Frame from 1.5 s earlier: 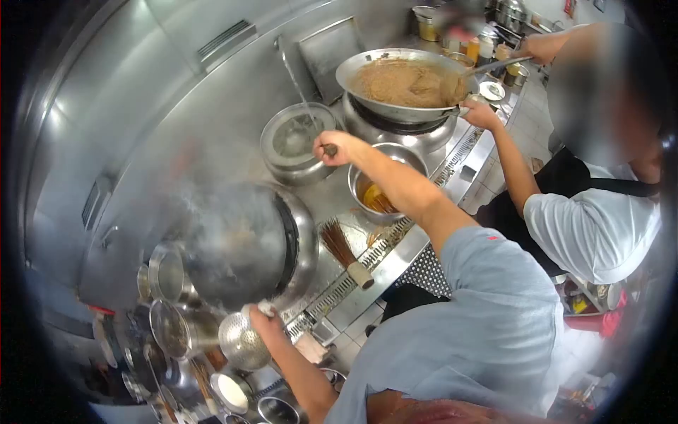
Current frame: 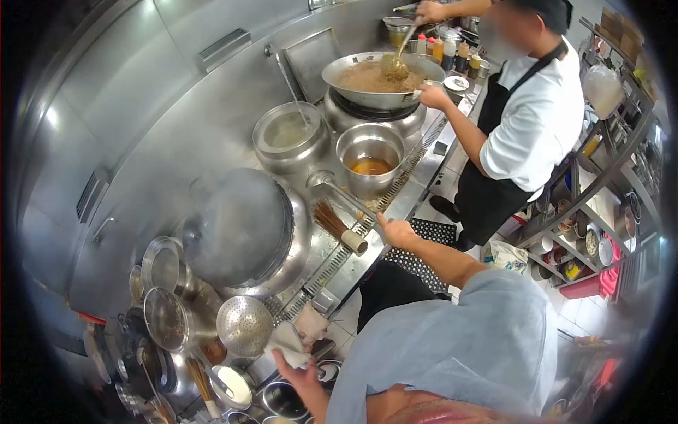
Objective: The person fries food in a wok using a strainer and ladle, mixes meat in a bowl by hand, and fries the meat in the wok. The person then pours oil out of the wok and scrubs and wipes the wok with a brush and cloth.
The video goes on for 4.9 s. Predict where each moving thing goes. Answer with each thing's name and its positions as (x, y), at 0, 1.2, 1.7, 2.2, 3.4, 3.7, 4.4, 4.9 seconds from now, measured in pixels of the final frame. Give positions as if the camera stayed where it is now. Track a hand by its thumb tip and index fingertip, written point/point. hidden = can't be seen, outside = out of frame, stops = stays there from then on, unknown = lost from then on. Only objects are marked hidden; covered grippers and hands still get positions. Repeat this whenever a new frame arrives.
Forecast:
black wok: (237, 228) (237, 218) (232, 214) (230, 223) (225, 217) (218, 227) (217, 234) (220, 229)
long steel ladle: (347, 199) (315, 185) stops
bamboo wok brush: (339, 228) (285, 193) (238, 230) (249, 216) (232, 240) (231, 238) (228, 265) (217, 226)
white cloth: (288, 344) (270, 293) (259, 284) stops
left hand: (270, 350)/(284, 335) (251, 293)/(267, 283) (251, 274)/(254, 274) (252, 279)/(251, 279) (250, 273)/(253, 279) (250, 273)/(250, 278) (248, 271)/(248, 277) (254, 274)/(248, 278)
right hand: (386, 233)/(380, 213) (314, 202)/(303, 188) (254, 240)/(250, 238) (259, 224)/(259, 223) (242, 236)/(244, 234) (234, 229)/(236, 224) (225, 258)/(225, 253) (225, 224)/(227, 221)

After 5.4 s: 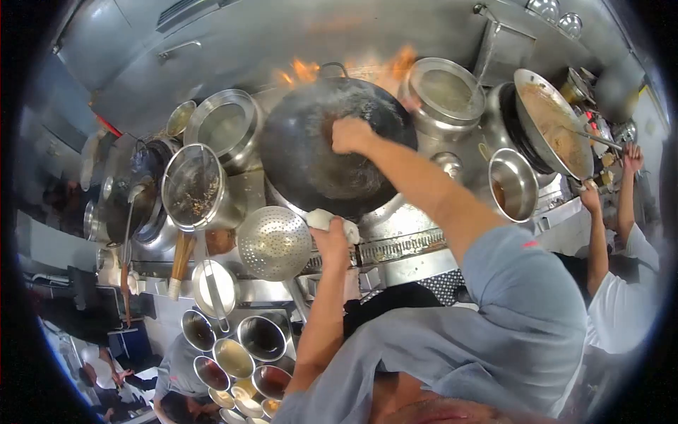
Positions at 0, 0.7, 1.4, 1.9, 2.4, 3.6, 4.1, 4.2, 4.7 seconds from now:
black wok: (339, 147) (337, 146) (334, 149) (336, 149) (336, 147) (346, 144) (352, 165) (353, 173) (368, 181)
bamboo wok brush: (332, 130) (371, 161) (316, 170) (291, 126) (319, 172) (364, 105) (433, 170) (448, 153) (446, 251)
white cloth: (332, 224) (330, 223) (331, 223) (332, 221) (334, 222) (334, 222) (300, 234) (294, 240) (301, 226)
left hand: (338, 218)/(323, 215) (337, 217)/(323, 214) (336, 218)/(323, 218) (337, 216)/(325, 218) (338, 216)/(326, 218) (341, 218)/(326, 214) (315, 234)/(304, 231) (309, 241)/(295, 234) (317, 233)/(285, 229)
right hand: (345, 142)/(347, 139) (386, 163)/(389, 160) (332, 172)/(335, 165) (304, 153)/(311, 150) (334, 171)/(337, 167) (380, 121)/(382, 118) (437, 183)/(435, 175) (460, 171)/(458, 163) (447, 275)/(455, 258)

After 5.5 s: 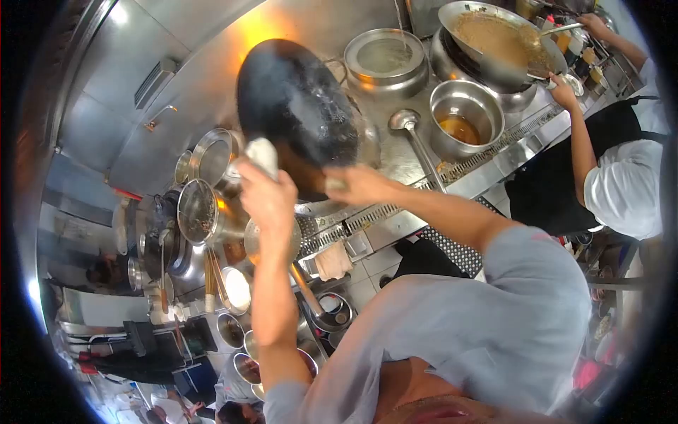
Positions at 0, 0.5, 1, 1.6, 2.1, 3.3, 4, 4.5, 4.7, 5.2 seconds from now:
black wok: (297, 119) (287, 161) (286, 142) (286, 143) (287, 143) (290, 143) (290, 143) (289, 148) (292, 147) (300, 140)
bamboo wok brush: (316, 180) (337, 81) (292, 178) (307, 114) (317, 155) (301, 60) (381, 125) (406, 178) stops
white cloth: (261, 158) (269, 225) (299, 202) (299, 199) (301, 198) (300, 199) (304, 209) (302, 208) (295, 202) (297, 201)
left hand: (276, 173)/(245, 163) (277, 223)/(263, 227) (300, 197)/(295, 202) (304, 194)/(301, 193) (301, 194)/(296, 198) (301, 194)/(295, 197) (306, 204)/(298, 200) (304, 205)/(302, 201) (297, 195)/(299, 195) (299, 196)/(298, 195)
right hand: (337, 179)/(337, 162) (343, 94)/(349, 92) (311, 159)/(312, 159) (313, 122)/(316, 119) (323, 143)/(319, 137) (313, 89)/(316, 84) (385, 149)/(389, 122) (395, 257)/(398, 256) (411, 252)/(412, 248) (420, 251)/(420, 251)

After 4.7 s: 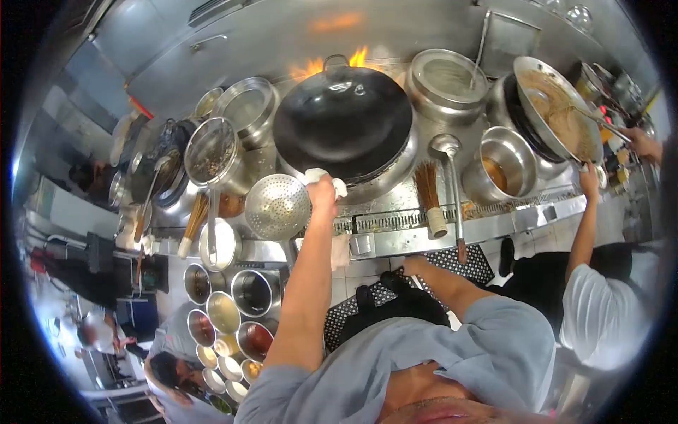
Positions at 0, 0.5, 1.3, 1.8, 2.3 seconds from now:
long steel ladle: (454, 193) (454, 193) (454, 193) (454, 193) (486, 188)
right hand: (406, 270)/(408, 266) (414, 272)/(413, 271) (410, 269)/(409, 265) (454, 247)/(464, 229) (477, 260)/(476, 252)

